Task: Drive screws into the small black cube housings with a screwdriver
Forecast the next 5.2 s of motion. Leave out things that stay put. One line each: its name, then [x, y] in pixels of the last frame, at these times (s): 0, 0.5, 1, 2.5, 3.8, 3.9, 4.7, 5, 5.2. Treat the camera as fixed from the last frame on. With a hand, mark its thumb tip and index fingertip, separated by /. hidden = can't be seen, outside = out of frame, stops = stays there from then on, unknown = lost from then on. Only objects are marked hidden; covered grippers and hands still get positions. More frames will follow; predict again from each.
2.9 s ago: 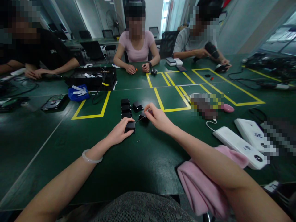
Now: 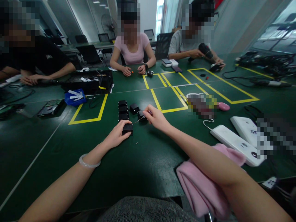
right hand: [143, 112]/[146, 115] [141, 114]/[142, 116] [141, 114]/[140, 114] [143, 112]/[143, 113] stops

